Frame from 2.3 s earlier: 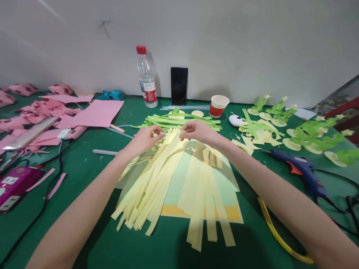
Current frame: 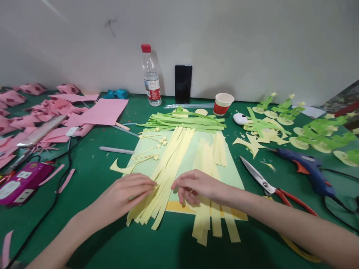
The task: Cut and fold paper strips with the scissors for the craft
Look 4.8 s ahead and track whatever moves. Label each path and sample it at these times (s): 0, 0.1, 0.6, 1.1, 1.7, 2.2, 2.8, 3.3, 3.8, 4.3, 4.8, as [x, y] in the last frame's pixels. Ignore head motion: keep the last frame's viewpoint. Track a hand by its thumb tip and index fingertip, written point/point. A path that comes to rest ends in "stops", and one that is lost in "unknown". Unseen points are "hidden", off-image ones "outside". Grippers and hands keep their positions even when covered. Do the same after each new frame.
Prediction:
left hand: [151, 192]/[158, 195] [154, 194]/[163, 197] [172, 220]/[180, 220] [158, 224]/[166, 224] [147, 214]/[150, 212] [158, 192]/[168, 182] [158, 186]/[167, 181] [160, 185]/[169, 183] [159, 183]/[168, 182] stops
right hand: [177, 183]/[172, 194] [172, 180]/[171, 196] [170, 171]/[183, 177] [173, 137]/[172, 141] [181, 134]/[180, 133] [191, 179]/[185, 178] [187, 179]/[182, 176] [186, 181]/[181, 175] [182, 179]/[181, 176] [182, 180]/[175, 177] [186, 180]/[181, 180]

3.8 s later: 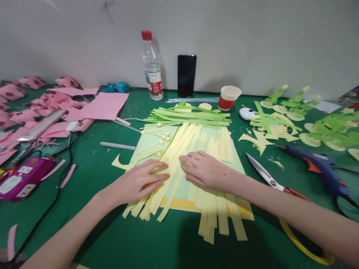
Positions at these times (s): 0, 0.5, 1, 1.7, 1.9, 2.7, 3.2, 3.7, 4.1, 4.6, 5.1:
wide yellow paper strips: hidden hidden [180, 192] [181, 194] [181, 194] [181, 182] [183, 179] [183, 178] [204, 178] [209, 177] hidden
left hand: [161, 181]/[170, 179] [161, 180]/[170, 178] [162, 179]/[169, 177] [159, 173]/[167, 172] [159, 175]/[167, 173] [160, 200]/[174, 190] [176, 220]/[183, 200] [166, 205]/[178, 196] [194, 234]/[207, 223] [206, 232]/[211, 220] [174, 212]/[186, 206]
right hand: [185, 177]/[184, 173] [185, 178]/[177, 174] [189, 177]/[184, 177] [185, 169]/[182, 178] [184, 175]/[186, 183] [196, 207]/[185, 199] [191, 209]/[182, 197] [188, 195]/[178, 202] [196, 159]/[190, 165] [216, 143]/[211, 138] [193, 180]/[184, 178]

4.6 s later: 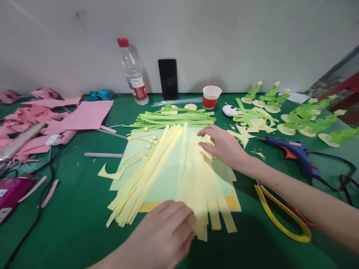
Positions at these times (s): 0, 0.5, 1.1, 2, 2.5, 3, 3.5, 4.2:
bundle of long yellow paper strips: [149, 172] [149, 172] [149, 172] [151, 168] [151, 169] [152, 169] [153, 166] [153, 165]
narrow yellow paper strip: [182, 164] [180, 168] [165, 153] hidden hidden hidden hidden hidden
left hand: [194, 231]/[199, 217] [161, 215]/[174, 207] [159, 206]/[169, 191] [144, 246]/[145, 223] [138, 207]/[143, 192] [144, 221]/[152, 191] [149, 204]/[154, 181] [142, 176]/[150, 177]
right hand: [201, 142]/[197, 137] [181, 181]/[173, 180] [173, 151]/[168, 152] [164, 185]/[158, 183] [162, 197]/[161, 186] [162, 191]/[163, 187] [159, 189]/[164, 188] [159, 186]/[159, 185]

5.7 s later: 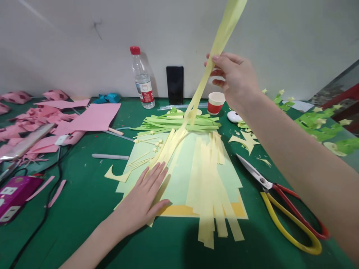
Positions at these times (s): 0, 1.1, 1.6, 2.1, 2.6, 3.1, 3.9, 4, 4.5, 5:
bundle of long yellow paper strips: [160, 166] [160, 174] [162, 180] [173, 177] [169, 181] [165, 183] [165, 182] [166, 180] [164, 180] [163, 181]
left hand: [169, 201]/[172, 172] [144, 192]/[157, 186] [150, 180]/[152, 169] [181, 215]/[187, 187] [168, 183]/[172, 166] [160, 178]/[163, 170] [159, 197]/[167, 176] [159, 196]/[166, 175] [150, 185]/[159, 174] [147, 195]/[164, 187]
right hand: [211, 60]/[204, 59] [169, 176]/[163, 179] [177, 195]/[175, 176] [180, 177]/[178, 184] [184, 162]/[182, 159] [186, 155]/[189, 144] [173, 173]/[173, 156] [170, 167]/[174, 152] [188, 176]/[181, 175] [191, 189]/[166, 180]

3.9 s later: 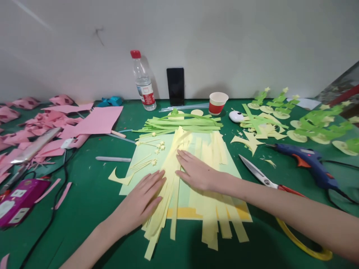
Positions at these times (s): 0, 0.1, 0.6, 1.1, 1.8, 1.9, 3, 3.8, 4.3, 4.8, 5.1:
bundle of long yellow paper strips: [167, 183] [168, 182] [165, 182] [165, 183] [165, 183] [165, 183] [164, 184] [161, 174] [164, 180] stops
short yellow paper strip: hidden hidden hidden hidden hidden hidden hidden hidden hidden [219, 154] [235, 147]
left hand: [161, 199]/[169, 177] [161, 198]/[168, 177] [152, 187]/[161, 176] [149, 197]/[166, 189] [151, 192]/[159, 183] [151, 191]/[158, 183] [151, 191]/[161, 182] [157, 193]/[166, 181] unknown
right hand: [174, 174]/[174, 157] [171, 169]/[176, 153] [190, 177]/[182, 176] [193, 191]/[168, 181] [186, 190]/[174, 177] [186, 191]/[174, 177] [180, 198]/[174, 181] [178, 201]/[171, 188] [209, 170]/[216, 173] [212, 167]/[232, 178] [222, 162]/[242, 183]

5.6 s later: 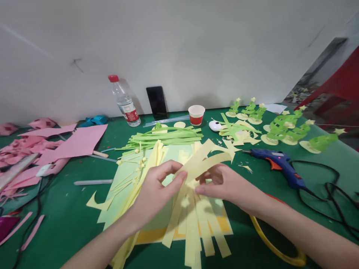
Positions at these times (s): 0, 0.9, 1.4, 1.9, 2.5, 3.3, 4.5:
short yellow paper strip: [205, 164] [198, 171] [197, 171] [202, 171] [209, 195] [200, 202] [196, 192]
left hand: [186, 172]/[187, 182] [179, 178]/[188, 197] [180, 180]/[187, 195] [180, 177]/[179, 205] [194, 194]/[163, 206] [189, 193]/[174, 211] [195, 194]/[194, 200]
right hand: [192, 188]/[191, 182] [217, 167]/[221, 172] [222, 167]/[224, 170] [227, 161]/[234, 173] [207, 202]/[201, 197] [204, 201]/[214, 229] [202, 185]/[202, 190]

